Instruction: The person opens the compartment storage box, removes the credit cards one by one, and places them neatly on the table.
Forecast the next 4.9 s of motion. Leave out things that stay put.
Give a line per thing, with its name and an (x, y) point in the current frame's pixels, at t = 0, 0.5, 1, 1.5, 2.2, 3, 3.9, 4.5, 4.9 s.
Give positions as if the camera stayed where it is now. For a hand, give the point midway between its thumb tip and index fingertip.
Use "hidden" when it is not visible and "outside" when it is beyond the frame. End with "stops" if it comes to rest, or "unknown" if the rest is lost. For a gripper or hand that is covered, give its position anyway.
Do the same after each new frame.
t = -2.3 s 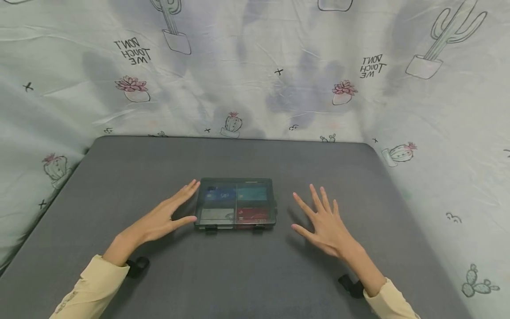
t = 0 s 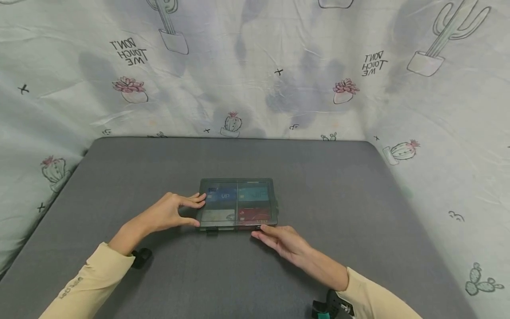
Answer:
right hand: (258, 230) (254, 243) (227, 242) (209, 231) (206, 239) (247, 235) (269, 218) (272, 211) (274, 192)

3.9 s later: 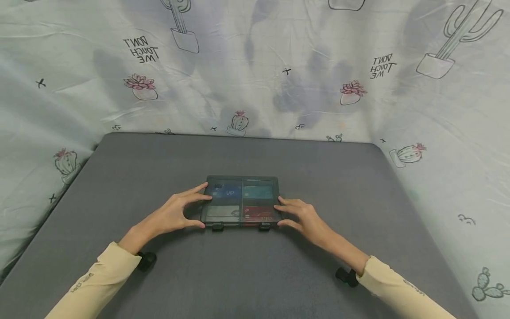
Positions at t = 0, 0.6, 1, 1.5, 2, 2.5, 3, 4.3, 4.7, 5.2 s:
left hand: (205, 213) (201, 212) (200, 217) (202, 220) (199, 224) stops
right hand: (275, 217) (278, 210) (281, 192) (282, 161) (275, 158) (272, 156) (272, 160) (275, 168) (282, 169) (284, 181)

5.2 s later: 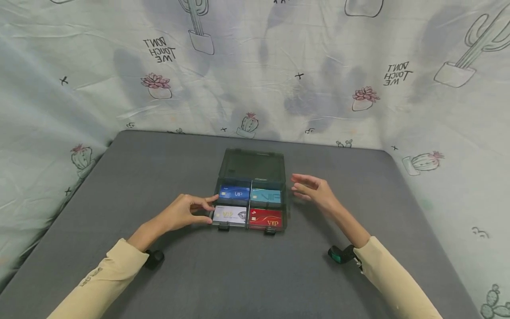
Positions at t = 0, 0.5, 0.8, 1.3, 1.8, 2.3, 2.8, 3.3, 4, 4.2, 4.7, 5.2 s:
red VIP card: (265, 218) (265, 218) (265, 218) (265, 218) (265, 218) (263, 219) (262, 217) (263, 216) (263, 214) (266, 207) stops
right hand: (293, 182) (291, 201) (290, 215) (285, 219) (275, 220) (272, 221) (272, 219) (274, 217) (273, 211) (274, 206) (273, 213) (273, 213)

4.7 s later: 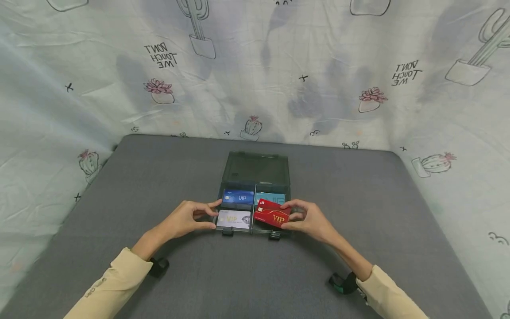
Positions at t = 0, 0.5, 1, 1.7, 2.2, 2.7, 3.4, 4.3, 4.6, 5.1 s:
red VIP card: (272, 213) (273, 215) (279, 219) (300, 215) (319, 209) (331, 206) (330, 192) (328, 176) stops
right hand: (280, 218) (280, 219) (288, 221) (307, 217) (327, 213) (339, 208) (338, 194) (335, 176) stops

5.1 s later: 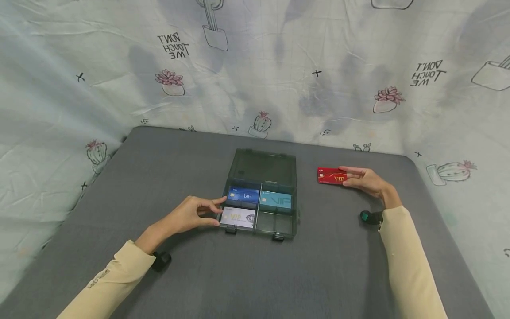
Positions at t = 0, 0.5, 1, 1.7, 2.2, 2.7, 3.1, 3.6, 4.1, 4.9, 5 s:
right hand: (341, 177) (340, 176) (338, 176) (337, 178) (337, 179) (342, 176) (332, 188) (309, 199) (298, 198) (289, 203) (288, 203)

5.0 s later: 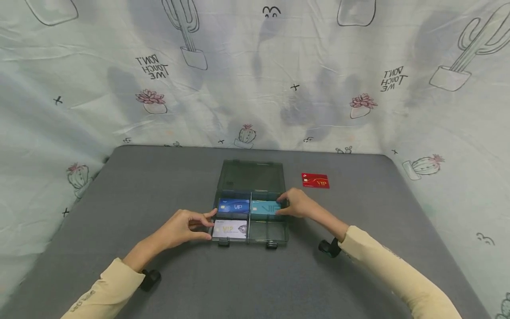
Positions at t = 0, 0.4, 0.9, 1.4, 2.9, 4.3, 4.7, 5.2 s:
light blue VIP card: (266, 207) (266, 208) (266, 208) (266, 208) (268, 202) (300, 213) (309, 210) (328, 208)
right hand: (275, 209) (275, 210) (276, 217) (276, 207) (276, 201) (310, 211) (319, 210) (337, 207)

